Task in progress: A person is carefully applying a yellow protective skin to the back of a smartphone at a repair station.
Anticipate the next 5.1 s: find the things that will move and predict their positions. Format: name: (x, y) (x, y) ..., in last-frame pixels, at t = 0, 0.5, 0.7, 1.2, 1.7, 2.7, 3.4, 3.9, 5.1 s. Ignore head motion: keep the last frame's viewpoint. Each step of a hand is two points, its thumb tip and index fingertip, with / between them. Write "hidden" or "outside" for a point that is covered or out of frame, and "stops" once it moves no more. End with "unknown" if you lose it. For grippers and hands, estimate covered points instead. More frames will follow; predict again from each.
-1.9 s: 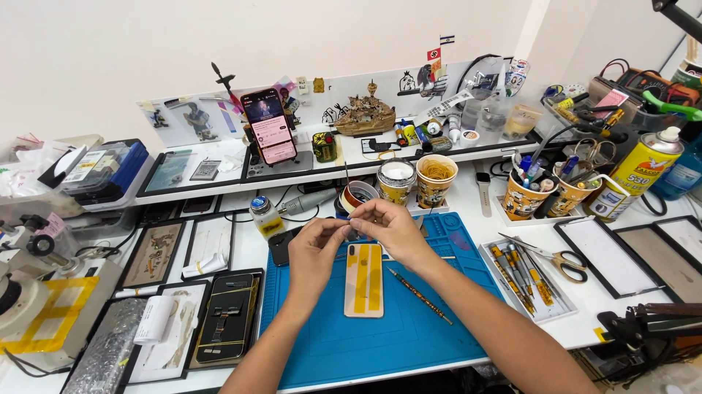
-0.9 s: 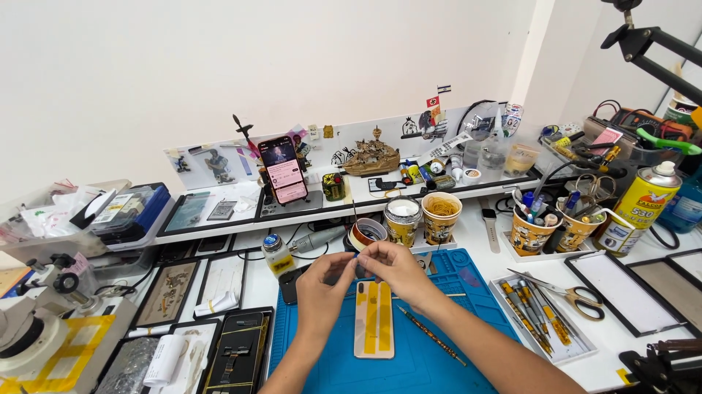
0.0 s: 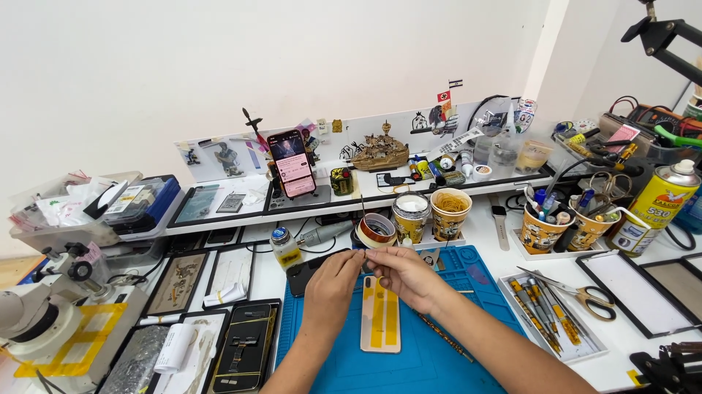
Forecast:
gold smartphone with yellow tape strips: (381, 314) (381, 314) (381, 314) (381, 314) (381, 314) (382, 314) (381, 313) (381, 313) (341, 285)
left hand: (359, 269)/(361, 252) (349, 265)/(355, 255) (352, 270)/(357, 265) (352, 272)/(358, 268) outside outside unknown
right hand: (369, 254)/(362, 254) (366, 259)/(359, 258) (363, 264)/(360, 264) (366, 276)/(362, 277) (408, 322)/(414, 313) (376, 314)/(391, 283) (382, 302)/(391, 274) (386, 287)/(386, 273) (371, 259)/(364, 232)

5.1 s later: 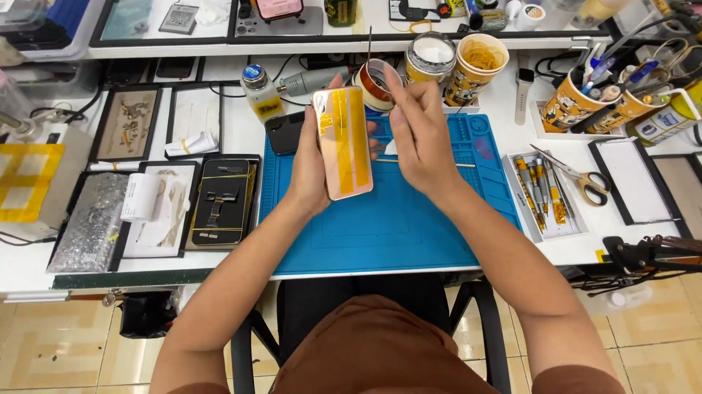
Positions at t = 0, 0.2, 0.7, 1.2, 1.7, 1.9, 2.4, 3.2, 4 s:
left hand: (310, 109)/(340, 80) (298, 106)/(330, 82) (309, 105)/(344, 85) (304, 106)/(340, 82) (308, 108)/(342, 86) (311, 110)/(345, 88) (314, 111)/(347, 91) (318, 100)/(356, 97) (315, 110)/(353, 98)
right hand: (388, 114)/(386, 74) (359, 152)/(335, 132) (356, 155)/(335, 138) (365, 152)/(341, 141) (361, 153)/(342, 144) (360, 152)/(341, 143) (359, 155)/(340, 146) (361, 155)/(337, 140) (354, 174)/(323, 155)

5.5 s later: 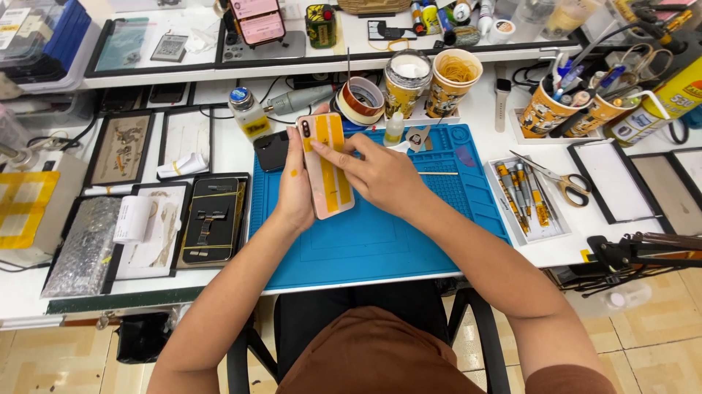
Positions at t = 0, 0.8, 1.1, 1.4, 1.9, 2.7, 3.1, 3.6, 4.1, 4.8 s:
left hand: (291, 116)/(336, 108) (287, 124)/(336, 117) (283, 125)/(327, 108) (282, 119)/(324, 106) (291, 121)/(335, 112) (295, 121)/(338, 115) (292, 125)/(332, 115) (291, 126)/(332, 117) (293, 120)/(337, 112) (291, 130)/(328, 114)
right hand: (343, 163)/(318, 146) (332, 186)/(303, 176) (336, 183)/(305, 167) (342, 160)/(320, 136) (338, 163)/(316, 143) (339, 168)/(315, 152) (339, 166)/(316, 150) (337, 166)/(318, 151) (337, 169)/(317, 155) (336, 187)/(307, 180)

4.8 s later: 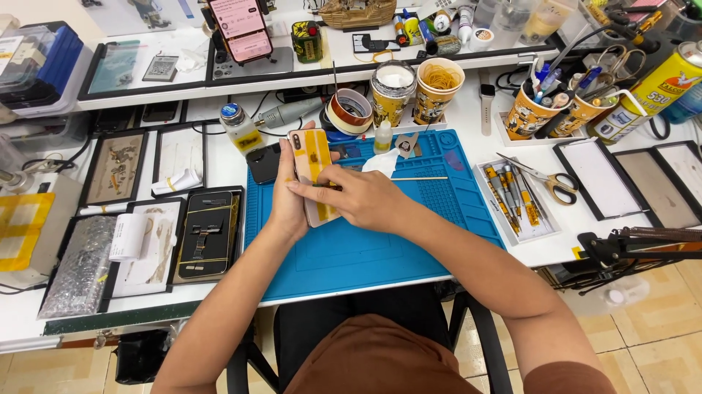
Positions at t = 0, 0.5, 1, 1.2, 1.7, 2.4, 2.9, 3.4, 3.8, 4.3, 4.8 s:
left hand: (280, 142)/(316, 125) (268, 138)/(303, 116) (273, 132)/(316, 119) (276, 131)/(320, 120) (277, 129)/(328, 124) (279, 139)/(321, 125) (281, 140)/(320, 124) (282, 131)/(325, 122) (279, 132)/(323, 123) (285, 131)/(331, 126) (283, 140)/(325, 128)
right hand: (326, 196)/(297, 190) (330, 175)/(307, 149) (331, 166)/(313, 135) (330, 167)/(311, 139) (335, 169)/(307, 154) (324, 187)/(297, 180) (328, 193)/(295, 183) (330, 172)/(306, 147) (329, 173)/(305, 150) (335, 172)/(307, 158) (330, 183)/(301, 173)

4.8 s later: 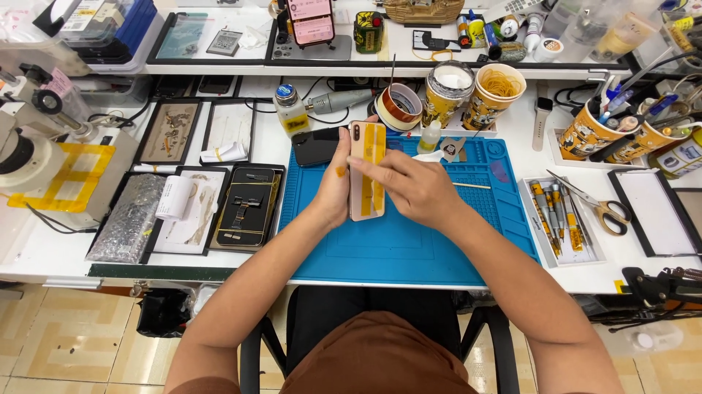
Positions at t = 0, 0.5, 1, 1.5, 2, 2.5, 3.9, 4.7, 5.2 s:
gold smartphone with yellow tape strips: (367, 171) (362, 167) (371, 186) (371, 209) stops
small piece of yellow tape: (340, 171) (340, 167) (355, 176) (373, 225) (423, 368) hidden hidden hidden hidden
left hand: (342, 126)/(381, 120) (337, 126)/(375, 126) (362, 144)/(372, 142) (378, 173)/(365, 158) (500, 342)/(590, 362) (426, 285)/(474, 277) (389, 140)/(397, 136) (397, 149)/(402, 151) (401, 160)/(402, 162)
right hand: (379, 175)/(354, 161) (378, 186)/(343, 176) (407, 168)/(388, 147) (419, 195)/(411, 177) (429, 191)/(413, 180) (420, 187)/(411, 174) (371, 175)/(358, 166) (376, 170)/(375, 167) (383, 180)/(387, 175)

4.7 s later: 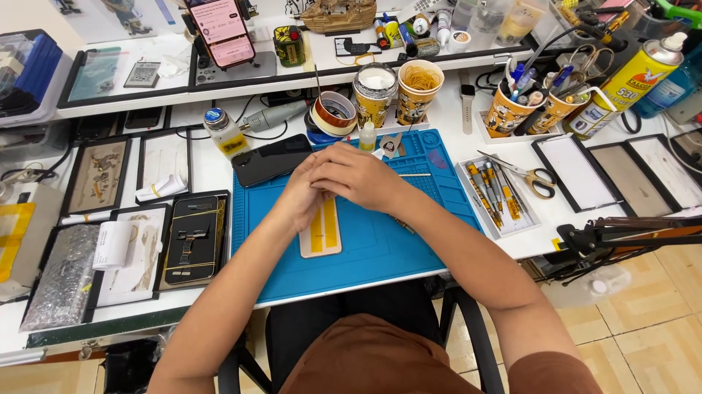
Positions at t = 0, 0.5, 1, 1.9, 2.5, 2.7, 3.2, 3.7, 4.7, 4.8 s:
left hand: (331, 156)/(338, 157) (338, 166)/(341, 167) (339, 169)/(341, 167) (323, 152)/(335, 153) (302, 129)/(325, 144) (320, 132)/(326, 139) (327, 140)/(329, 143) (315, 130)/(316, 126) (321, 144)/(328, 134) (319, 143)/(325, 136)
right hand: (310, 181)/(308, 178) (319, 189)/(321, 184) (321, 188)/(322, 184) (322, 180)/(323, 176) (330, 149)/(327, 139) (330, 147)/(328, 139) (330, 148)/(327, 126) (334, 144)/(330, 120) stops

